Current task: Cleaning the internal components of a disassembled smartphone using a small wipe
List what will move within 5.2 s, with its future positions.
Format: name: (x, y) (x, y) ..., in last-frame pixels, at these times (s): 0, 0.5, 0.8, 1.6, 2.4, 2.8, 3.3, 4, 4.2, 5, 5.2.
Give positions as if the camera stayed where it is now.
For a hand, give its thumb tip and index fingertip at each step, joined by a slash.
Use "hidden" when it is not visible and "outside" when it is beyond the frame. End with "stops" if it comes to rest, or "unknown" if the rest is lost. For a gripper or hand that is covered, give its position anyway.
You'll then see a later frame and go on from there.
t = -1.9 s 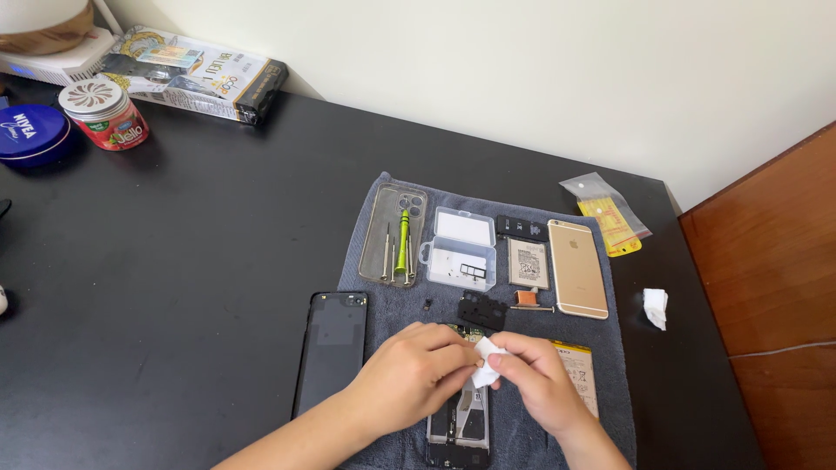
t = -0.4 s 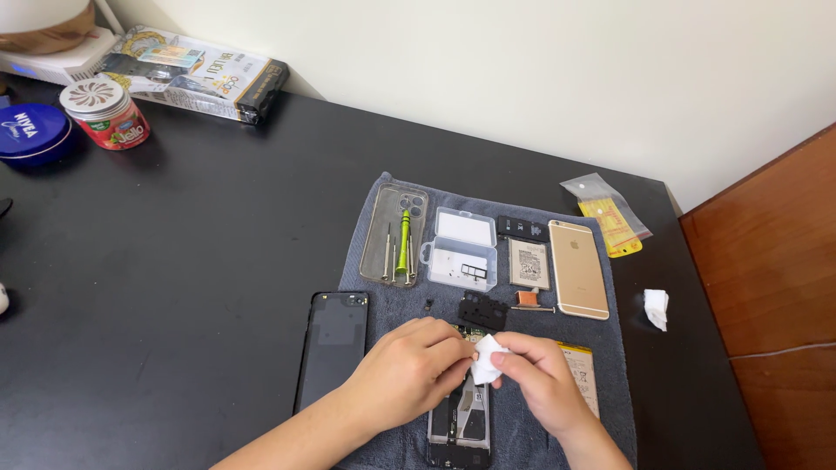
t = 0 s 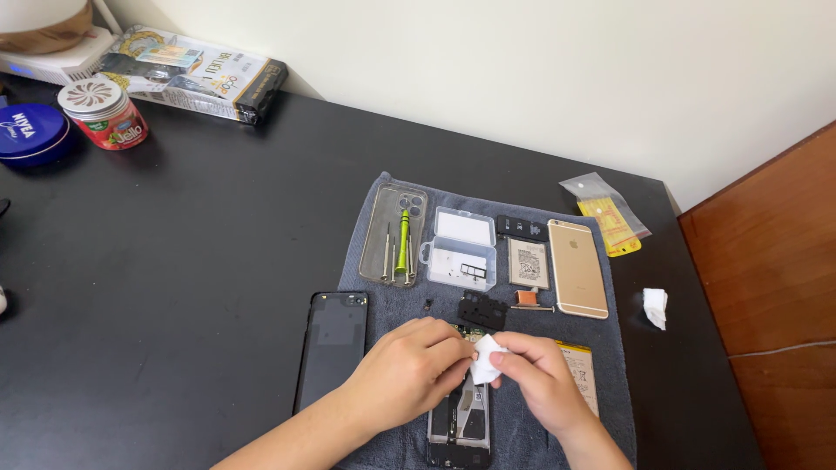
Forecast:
left hand: (469, 359)/(469, 354) (470, 361)/(469, 354) (474, 365)/(472, 351) (471, 362)/(475, 352) (477, 365)/(478, 352) (474, 367)/(472, 360) (466, 359)/(460, 357) (461, 356)/(448, 359) stops
right hand: (489, 355)/(485, 375) (482, 360)/(491, 380) (481, 360)/(487, 378) (492, 359)/(481, 374) (483, 363)/(480, 377) (481, 355)/(476, 354) (482, 358)/(461, 351) (480, 359)/(465, 361) stops

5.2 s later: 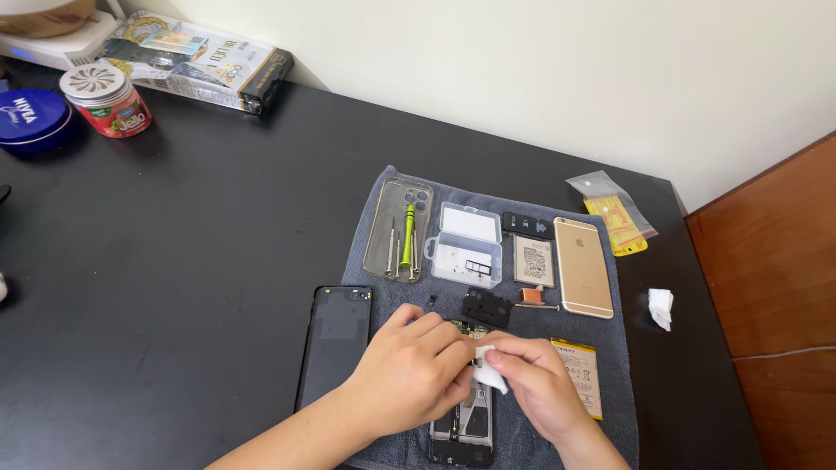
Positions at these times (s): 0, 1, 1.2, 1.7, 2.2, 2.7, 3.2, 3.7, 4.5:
right hand: (486, 357)/(467, 357) (497, 347)/(486, 356) (482, 358)/(471, 365) (493, 355)/(475, 352) stops

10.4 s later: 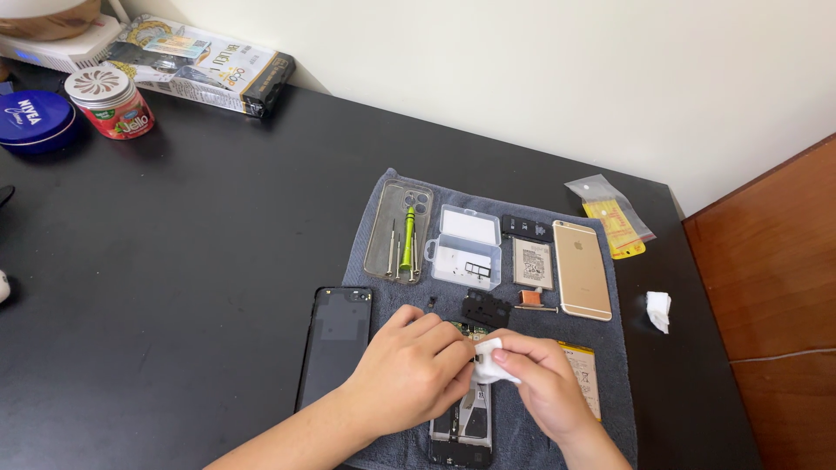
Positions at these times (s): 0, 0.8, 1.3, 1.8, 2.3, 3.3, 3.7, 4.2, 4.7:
left hand: (474, 357)/(459, 357) (474, 356)/(459, 357) (473, 356)/(458, 359) (472, 355)/(458, 357) (475, 354)/(462, 355) (481, 346)/(475, 342) stops

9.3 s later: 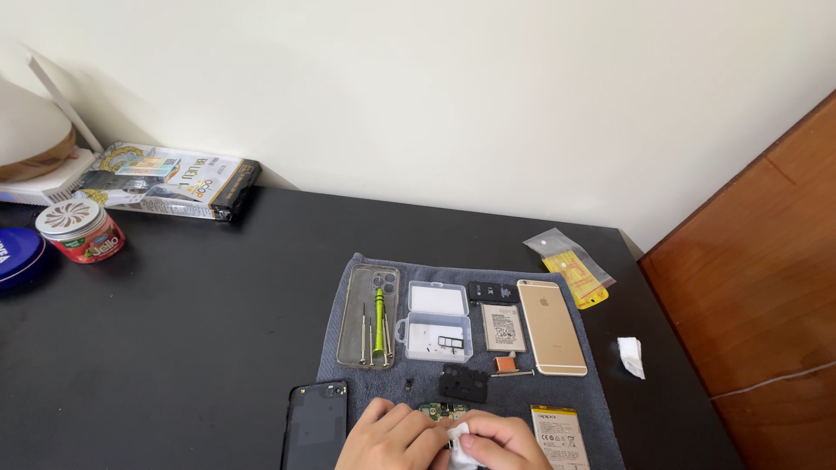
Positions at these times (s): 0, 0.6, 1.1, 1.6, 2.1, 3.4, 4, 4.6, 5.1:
right hand: (459, 441)/(444, 450) (464, 437)/(450, 446) (464, 438)/(444, 438) (464, 437)/(441, 435) (463, 438)/(448, 445) (464, 438)/(442, 437) (463, 438)/(439, 432) (462, 440)/(440, 439) (465, 435)/(444, 437)

